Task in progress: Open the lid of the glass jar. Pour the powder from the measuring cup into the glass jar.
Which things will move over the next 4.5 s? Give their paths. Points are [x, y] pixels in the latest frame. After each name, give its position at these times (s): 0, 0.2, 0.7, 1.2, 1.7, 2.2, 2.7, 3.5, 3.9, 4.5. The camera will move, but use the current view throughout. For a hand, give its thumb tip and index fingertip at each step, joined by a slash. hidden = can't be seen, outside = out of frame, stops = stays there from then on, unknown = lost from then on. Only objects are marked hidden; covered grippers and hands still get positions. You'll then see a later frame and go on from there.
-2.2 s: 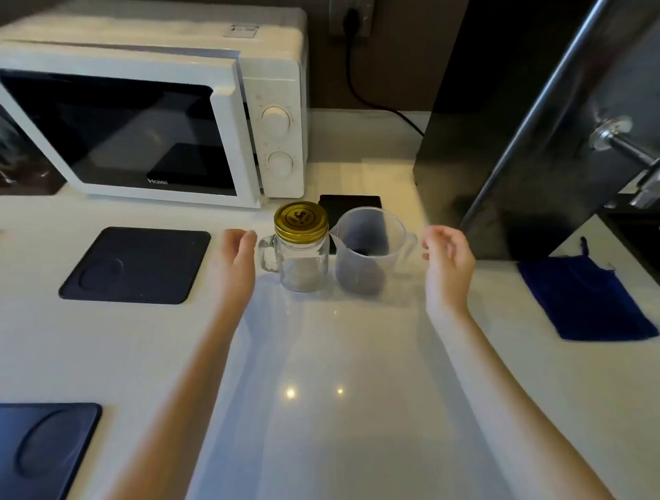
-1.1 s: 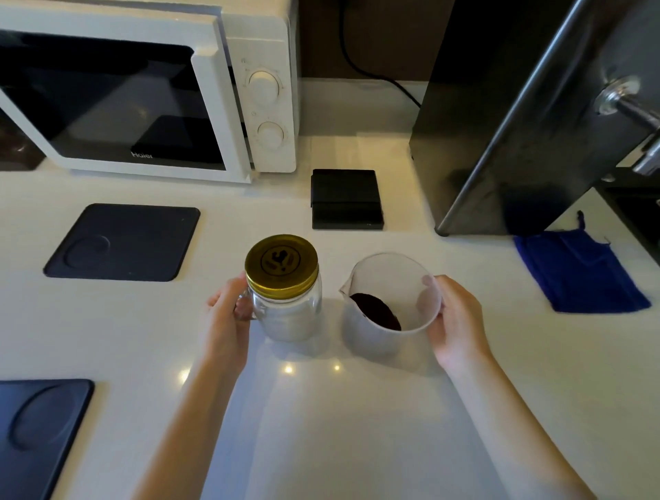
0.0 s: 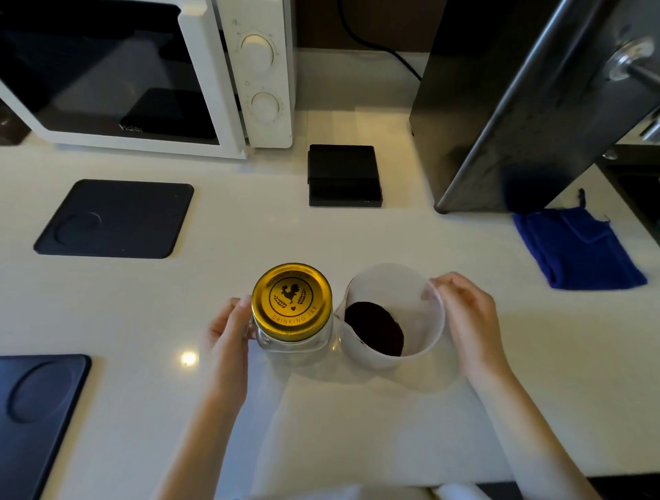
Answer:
glass mason jar with handle: [294, 342] [282, 323] [282, 323] [282, 323] [282, 323] [282, 323] [282, 323] [297, 317] [299, 306] [313, 294]
gold metal jar lid: [292, 300] [292, 300] [293, 301] [304, 253] [346, 247] [342, 258] [343, 258] [343, 258] [343, 258] hidden
translucent plastic measuring cup: [390, 314] [388, 318] [388, 318] [388, 318] [388, 318] [388, 318] [388, 318] [391, 314] [413, 249] [391, 227]
left hand: [250, 307]/[269, 315] [231, 310]/[256, 300] [258, 353]/[239, 309] [261, 347]/[246, 307] [260, 349]/[249, 311] [260, 349]/[249, 311] [224, 334]/[246, 307] [257, 299]/[256, 330] [262, 265]/[240, 314] [296, 251]/[262, 296]
right hand: [427, 285]/[439, 309] [418, 260]/[410, 262] [280, 348]/[265, 259] [289, 302]/[268, 214] [336, 273]/[336, 219] [345, 283]/[339, 224] [447, 262]/[433, 274] [427, 290]/[456, 314] [453, 214]/[452, 233] [399, 165]/[419, 194]

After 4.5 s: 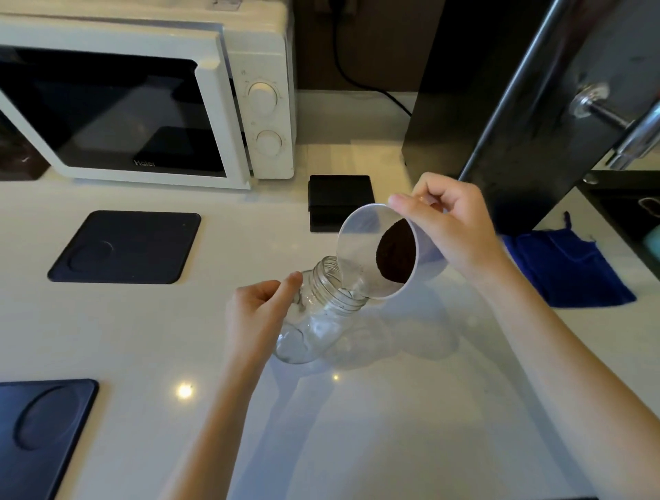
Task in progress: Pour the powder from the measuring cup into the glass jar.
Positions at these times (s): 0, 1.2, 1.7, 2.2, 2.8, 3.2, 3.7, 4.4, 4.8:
glass mason jar with handle: [318, 311] [328, 303] [329, 300] stops
translucent plastic measuring cup: [388, 249] [363, 235] [361, 228] [363, 229] [362, 226] [362, 222] stops
left hand: [300, 274]/[268, 317] [308, 270]/[288, 308] [310, 268]/[292, 309] [311, 267]/[292, 309] [310, 267]/[294, 309] [311, 265]/[294, 306] [313, 265]/[295, 303] [312, 265]/[299, 304] [313, 264]/[301, 302]
right hand: [393, 194]/[412, 219] [333, 197]/[371, 203] [325, 198]/[363, 202] [327, 202]/[365, 207] [323, 200]/[361, 205] [320, 201]/[358, 206] [322, 200]/[359, 203] [322, 203]/[359, 205] [320, 205]/[356, 208]

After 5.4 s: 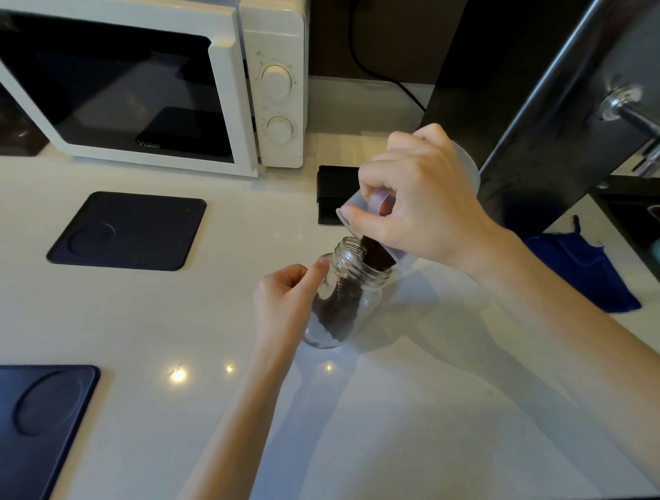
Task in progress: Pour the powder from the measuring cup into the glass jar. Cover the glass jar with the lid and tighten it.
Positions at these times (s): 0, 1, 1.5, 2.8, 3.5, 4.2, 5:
glass mason jar with handle: [344, 294] [348, 293] [348, 293] [348, 293] [338, 294] [318, 305] [318, 305]
translucent plastic measuring cup: [388, 216] [389, 215] [386, 216] [383, 208] [394, 227] [417, 301] [405, 312]
left hand: [325, 257]/[308, 298] [327, 258]/[314, 298] [327, 258]/[311, 301] [325, 259]/[314, 304] [311, 263]/[296, 297] [281, 296]/[273, 320] [264, 285]/[283, 288]
right hand: [339, 199]/[376, 205] [342, 200]/[378, 205] [335, 198]/[376, 199] [333, 204]/[375, 205] [399, 172]/[432, 200] [452, 268]/[442, 269] [427, 247]/[427, 258]

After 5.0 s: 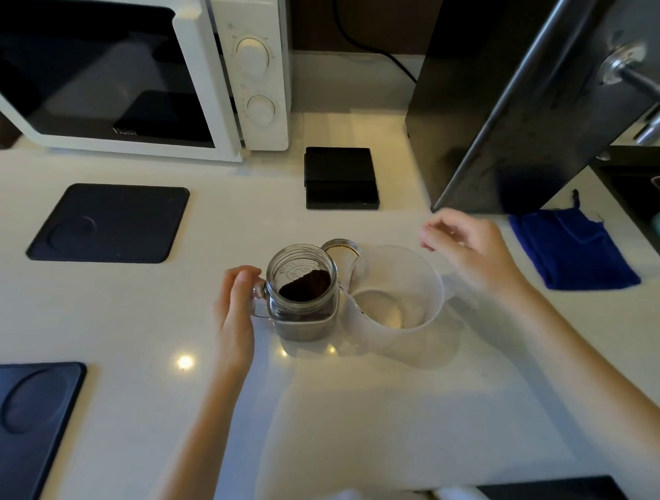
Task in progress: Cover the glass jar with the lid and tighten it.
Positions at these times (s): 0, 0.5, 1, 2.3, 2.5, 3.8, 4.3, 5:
glass mason jar with handle: [302, 294] [302, 294] [302, 294] [301, 311] stops
gold metal jar lid: [341, 260] [343, 258] [344, 255] [299, 271] stops
left hand: [246, 275]/[267, 277] [262, 338]/[243, 294] [261, 339]/[246, 296] [320, 321]/[285, 252] [320, 319]/[287, 253] [320, 320]/[294, 257] stops
right hand: [416, 230]/[416, 241] [310, 246]/[341, 225] [315, 264]/[345, 248] [309, 304]/[322, 262] [303, 307]/[307, 248] [299, 299]/[314, 262] [296, 300]/[292, 241] [296, 320]/[282, 239]

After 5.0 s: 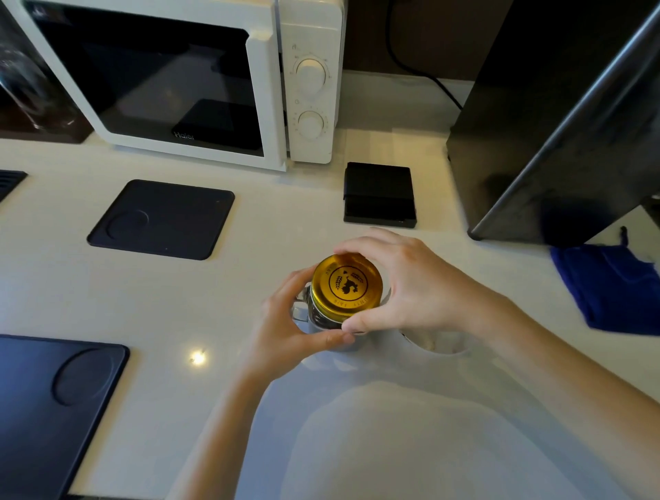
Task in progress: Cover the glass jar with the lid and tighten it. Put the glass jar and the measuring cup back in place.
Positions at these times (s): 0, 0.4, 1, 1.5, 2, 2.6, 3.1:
glass mason jar with handle: [335, 320] [331, 315] [341, 247] [350, 227] stops
gold metal jar lid: [348, 285] [339, 281] [348, 207] [355, 185] stops
translucent plastic measuring cup: [436, 336] [436, 336] [436, 336] [436, 336] [436, 336] [436, 319] [441, 262]
left hand: [357, 335]/[336, 268] [350, 325]/[333, 269] [359, 249]/[341, 208] [363, 222]/[349, 185] [329, 269]/[307, 239] [333, 323]/[323, 289] [332, 321]/[323, 289]
right hand: [337, 329]/[328, 249] [321, 318]/[329, 244] [333, 234]/[346, 183] [344, 209]/[352, 161] [411, 226]/[407, 213] [477, 291]/[474, 326] [459, 227]/[469, 239]

